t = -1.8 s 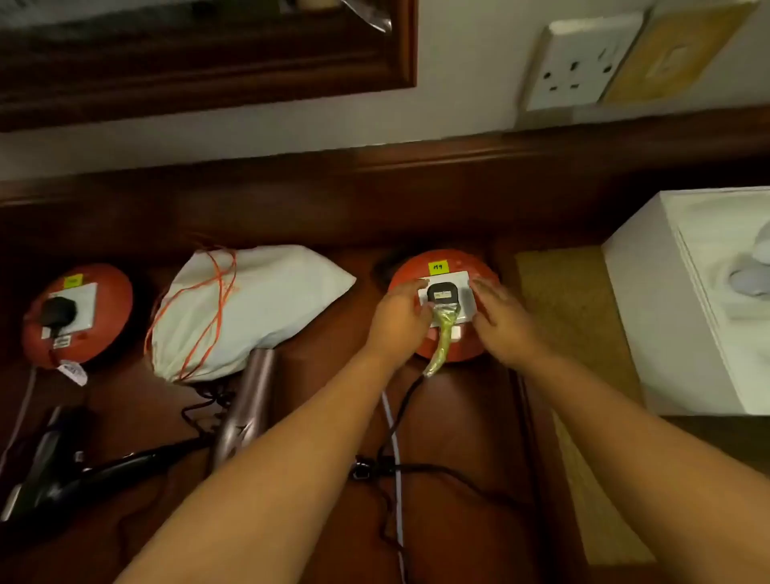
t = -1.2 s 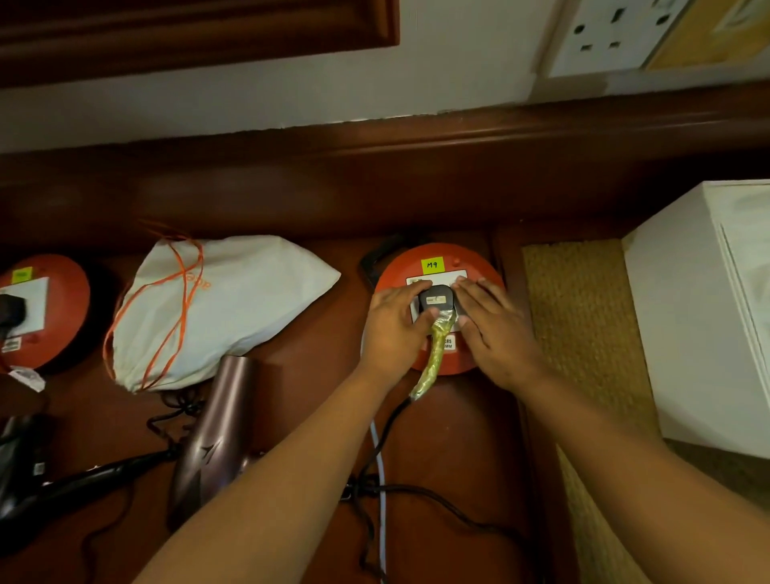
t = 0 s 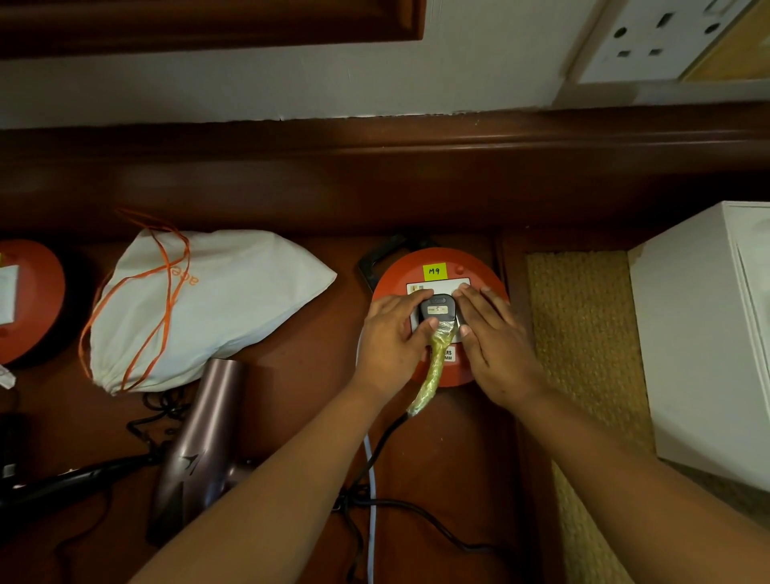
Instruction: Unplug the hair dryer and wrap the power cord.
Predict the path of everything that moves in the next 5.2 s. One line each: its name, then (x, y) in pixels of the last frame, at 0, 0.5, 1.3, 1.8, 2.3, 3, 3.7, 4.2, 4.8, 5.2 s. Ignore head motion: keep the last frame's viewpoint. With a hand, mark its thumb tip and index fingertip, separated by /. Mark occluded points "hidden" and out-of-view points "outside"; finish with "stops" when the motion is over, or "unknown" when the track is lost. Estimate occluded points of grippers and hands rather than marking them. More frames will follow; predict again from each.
rose-brown hair dryer: (196, 455) (196, 455) (196, 455) (196, 455) (196, 455) (196, 455) (196, 455) (196, 455) (154, 539) (141, 551)
black power cord with plug: (438, 309) (437, 309) (436, 309) (438, 309) (435, 312) (435, 311) (434, 312) (466, 357) (438, 434) (448, 435)
left hand: (432, 316)/(426, 288) (433, 314)/(426, 287) (419, 341)/(413, 276) (420, 343)/(413, 277) (421, 344)/(413, 279) (420, 343)/(412, 279) (420, 344)/(412, 279) (416, 346)/(409, 286) (280, 514)/(292, 459) (273, 507)/(290, 461)
right hand: (465, 325)/(460, 288) (467, 315)/(459, 279) (445, 336)/(432, 280) (436, 329)/(428, 283) (423, 328)/(430, 285) (423, 330)/(433, 293) (423, 327)/(431, 290) (447, 369)/(464, 327) (424, 439)/(440, 427) (444, 454)/(452, 422)

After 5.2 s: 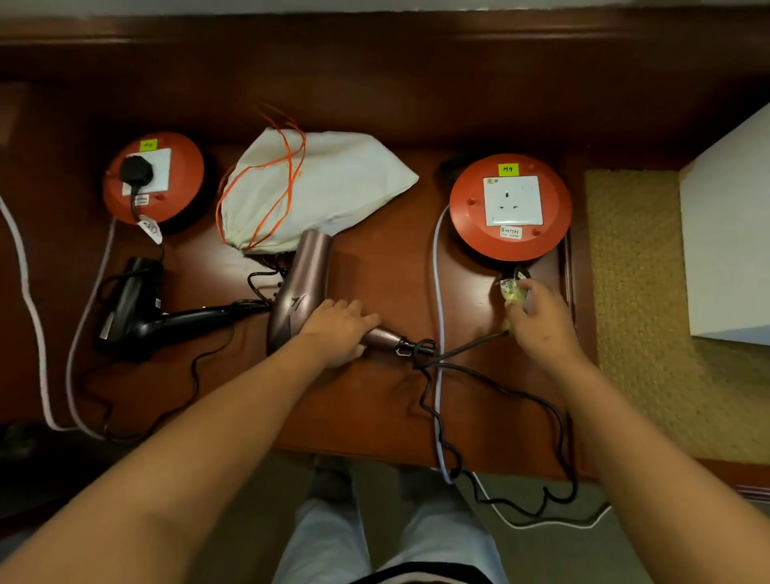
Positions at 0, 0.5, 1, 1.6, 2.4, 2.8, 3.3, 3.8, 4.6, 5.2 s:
rose-brown hair dryer: (301, 306) (219, 265) (90, 155) (27, 111) (9, 98) (14, 88) (44, 114) (10, 91) (6, 80) outside
black power cord with plug: (515, 288) (407, 349) (241, 167) (137, 166) (280, 99) outside (253, 115) (248, 172) (238, 151) (260, 104)
left hand: (363, 343)/(376, 315) (309, 301)/(316, 264) (174, 173)/(169, 126) (92, 99)/(95, 124) (135, 154)/(118, 127) (157, 138)/(131, 118) (178, 135)/(142, 134) (142, 100)/(100, 104) (88, 93)/(96, 105) (123, 162)/(108, 114)
right hand: (511, 300)/(517, 281) (372, 306)/(405, 293) (230, 173)/(201, 177) (123, 133)/(111, 176) (233, 86)/(275, 112) (192, 12)/(214, 22) (213, 95)/(224, 71) (249, 171)/(214, 170) (226, 136)/(210, 165) (240, 96)/(239, 111)

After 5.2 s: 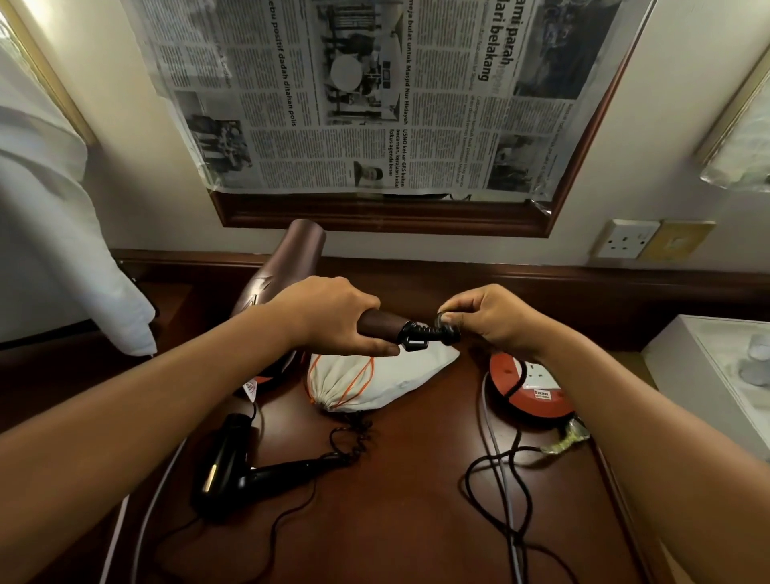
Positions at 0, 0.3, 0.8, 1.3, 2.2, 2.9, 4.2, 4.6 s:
rose-brown hair dryer: (272, 296) (271, 295) (273, 308) (267, 307) (261, 304) (260, 297) (252, 293) (255, 286)
black power cord with plug: (451, 321) (456, 297) (457, 314) (449, 338) (442, 337) (449, 307) (442, 317) (432, 330)
left hand: (396, 349)/(367, 323) (400, 348)/(368, 325) (409, 343)/(365, 331) (404, 326)/(359, 318) (403, 325)/(355, 318) (399, 339)/(361, 319) (398, 313)/(352, 304) (398, 307)/(355, 294)
right hand: (442, 318)/(436, 323) (440, 303)/(433, 304) (447, 312)/(444, 317) (453, 347)/(442, 308) (442, 341)/(429, 348) (439, 298)/(434, 305) (446, 320)/(438, 292) (430, 344)/(421, 349)

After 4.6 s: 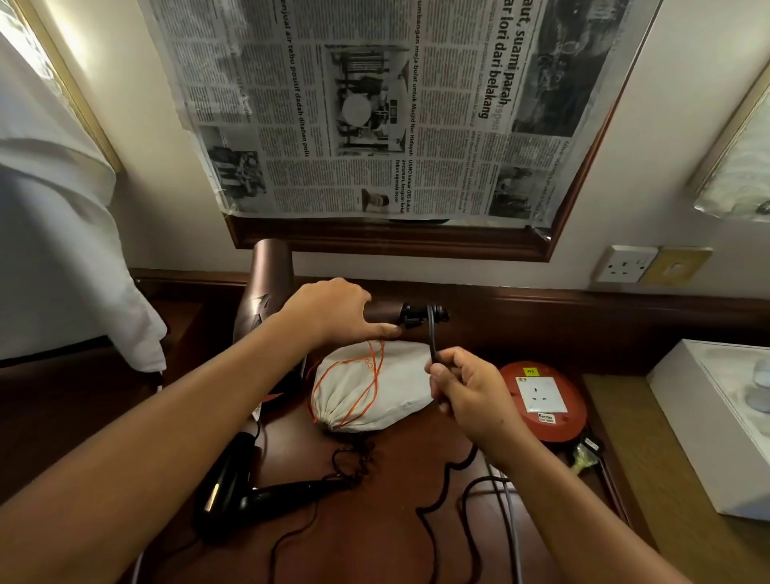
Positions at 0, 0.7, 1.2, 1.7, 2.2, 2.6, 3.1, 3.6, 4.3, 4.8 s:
black power cord with plug: (434, 350) (444, 351) (452, 335) (444, 319) (437, 315) (438, 323) (432, 325) (432, 337) (440, 336) (451, 333)
left hand: (402, 328)/(361, 314) (418, 331)/(376, 317) (417, 350)/(376, 329) (406, 354)/(366, 327) (400, 352)/(359, 334) (401, 355)/(361, 339) (403, 334)/(357, 324) (405, 325)/(364, 316) (413, 333)/(374, 318) (417, 349)/(379, 331)
right hand: (433, 364)/(424, 369) (443, 355)/(436, 372) (447, 333)/(441, 352) (440, 297)/(439, 298) (432, 295)/(428, 292) (428, 313)/(423, 315) (438, 342)/(428, 319) (431, 355)/(424, 379) (440, 353)/(432, 376) (430, 335)/(435, 367)

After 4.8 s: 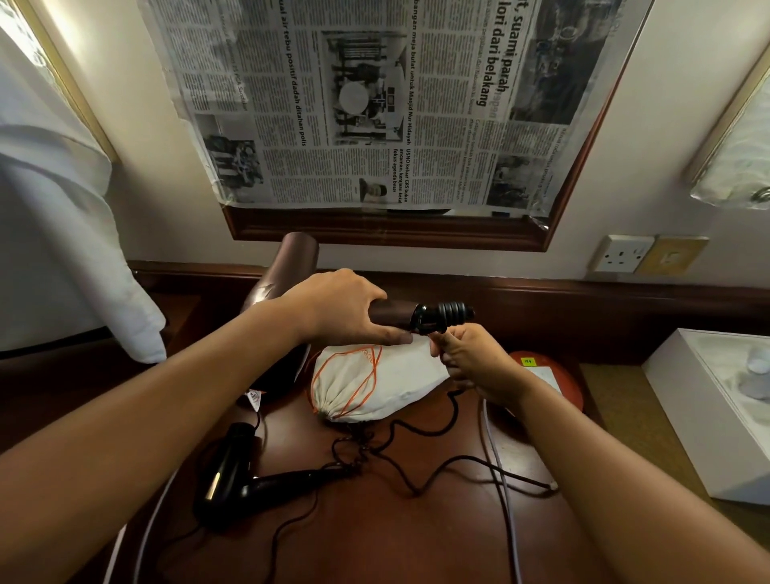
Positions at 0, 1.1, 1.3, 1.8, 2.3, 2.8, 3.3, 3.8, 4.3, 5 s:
rose-brown hair dryer: (274, 291) (267, 301) (266, 302) (268, 293) (261, 286) (272, 281) (289, 284) (275, 288) (273, 295) (276, 302)
black power cord with plug: (449, 320) (434, 306) (432, 309) (430, 314) (430, 318) (439, 320) (451, 312) (446, 323) (433, 317) (438, 314)
left hand: (415, 336)/(378, 319) (406, 340)/(363, 328) (405, 339)/(364, 329) (407, 321)/(362, 310) (406, 305)/(362, 300) (418, 303)/(375, 302) (427, 328)/(396, 300) (408, 349)/(379, 328) (405, 352)/(376, 333) (405, 329)/(372, 317)
right hand: (428, 323)/(433, 354) (431, 285)/(427, 283) (426, 298)/(428, 303) (438, 328)/(427, 308) (432, 344)/(423, 359) (438, 346)/(415, 357) (431, 326)/(430, 358) (440, 313)/(428, 315) (437, 285)/(436, 275) (432, 311)/(427, 296)

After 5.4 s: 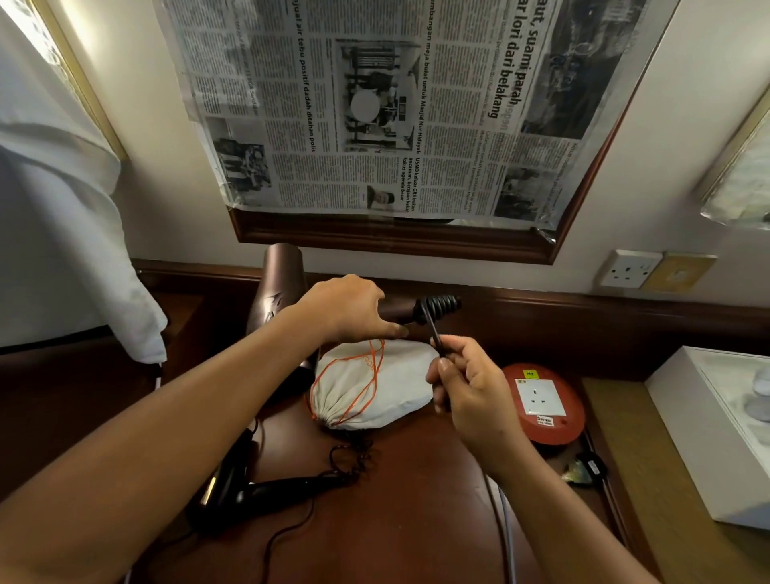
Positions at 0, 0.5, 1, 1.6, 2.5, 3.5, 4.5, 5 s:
rose-brown hair dryer: (277, 303) (283, 300) (291, 299) (300, 305) (277, 318) (281, 305) (297, 298) (298, 303)
black power cord with plug: (434, 321) (445, 314) (456, 319) (460, 343) (433, 346) (436, 326) (457, 316) (461, 331)
left hand: (411, 326)/(376, 315) (421, 324)/(387, 316) (432, 336)/(395, 329) (425, 370)/(394, 356) (396, 375)/(377, 355) (408, 338)/(377, 326) (425, 343)/(395, 332) (424, 362)/(399, 348)
right hand: (442, 361)/(428, 340) (449, 362)/(442, 400) (438, 355)/(427, 386) (443, 356)/(440, 366) (438, 292)/(433, 288) (441, 369)/(428, 338) (439, 347)/(429, 367) (442, 350)/(437, 361)

